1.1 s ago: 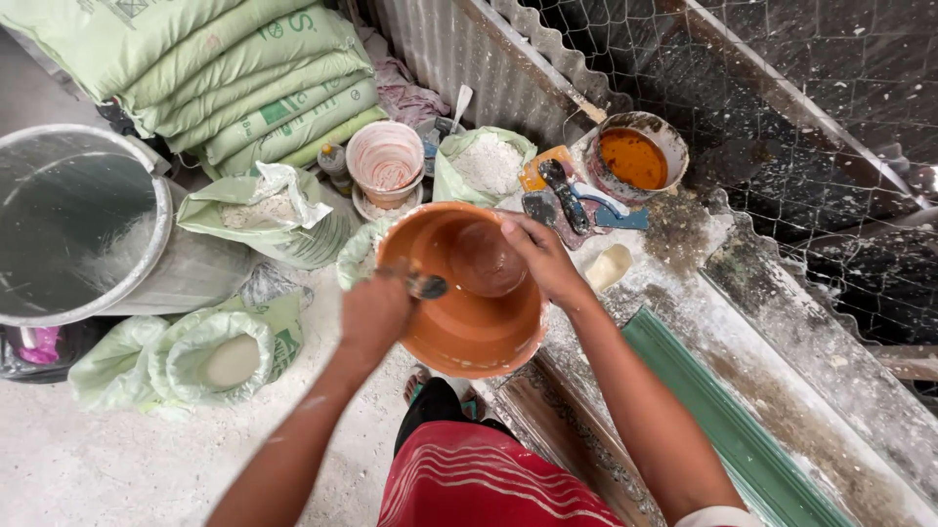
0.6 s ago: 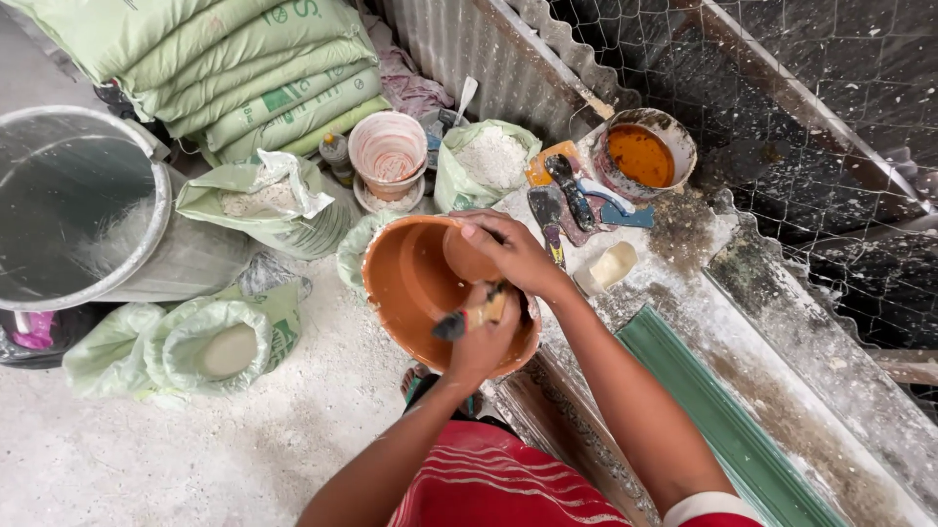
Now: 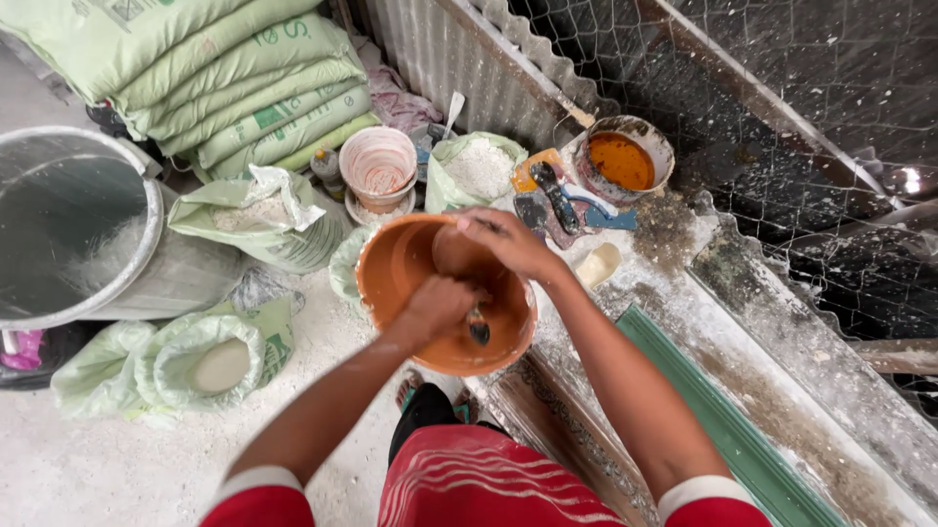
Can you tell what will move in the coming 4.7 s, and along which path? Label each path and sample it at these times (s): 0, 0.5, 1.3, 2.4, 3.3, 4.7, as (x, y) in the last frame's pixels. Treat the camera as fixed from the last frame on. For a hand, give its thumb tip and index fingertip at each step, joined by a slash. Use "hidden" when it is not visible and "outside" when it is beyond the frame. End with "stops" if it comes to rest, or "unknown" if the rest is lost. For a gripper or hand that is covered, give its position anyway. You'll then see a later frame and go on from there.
orange plastic bucket: (446, 294) (432, 297) (461, 282) (549, 346) (627, 436) (618, 431)
wooden-handled paintbrush: (475, 315) (446, 255) (432, 271) (605, 135) (649, 144) (649, 144)
small cream plastic scoop: (596, 265) (596, 265) (596, 265) (596, 265) (596, 265) (635, 227)
left hand: (468, 315)/(479, 298) (477, 277)/(469, 273) (426, 283)/(417, 269) (602, 151)/(602, 156) (591, 234)/(603, 228) (600, 248)/(612, 236)
right hand: (460, 223)/(448, 222) (440, 229)/(431, 225) (511, 218)/(493, 210) (583, 407)/(586, 397) (598, 504)/(600, 489) (589, 503)/(610, 496)

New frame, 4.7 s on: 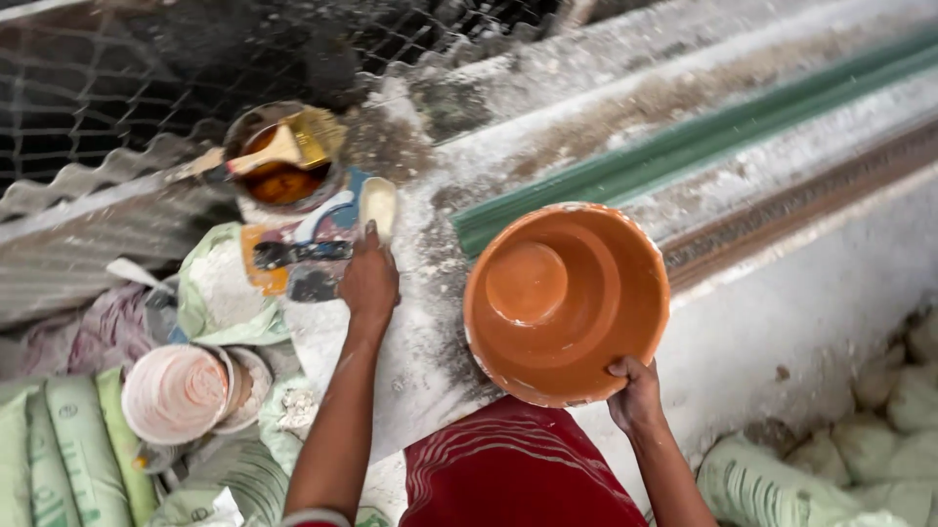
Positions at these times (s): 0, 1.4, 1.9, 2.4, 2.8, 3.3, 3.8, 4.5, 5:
orange plastic bucket: (566, 305) outside outside outside outside outside outside outside outside
left hand: (388, 251)/(378, 228) outside outside outside outside outside outside outside outside
right hand: (616, 367)/(614, 339) outside outside outside outside outside outside outside outside

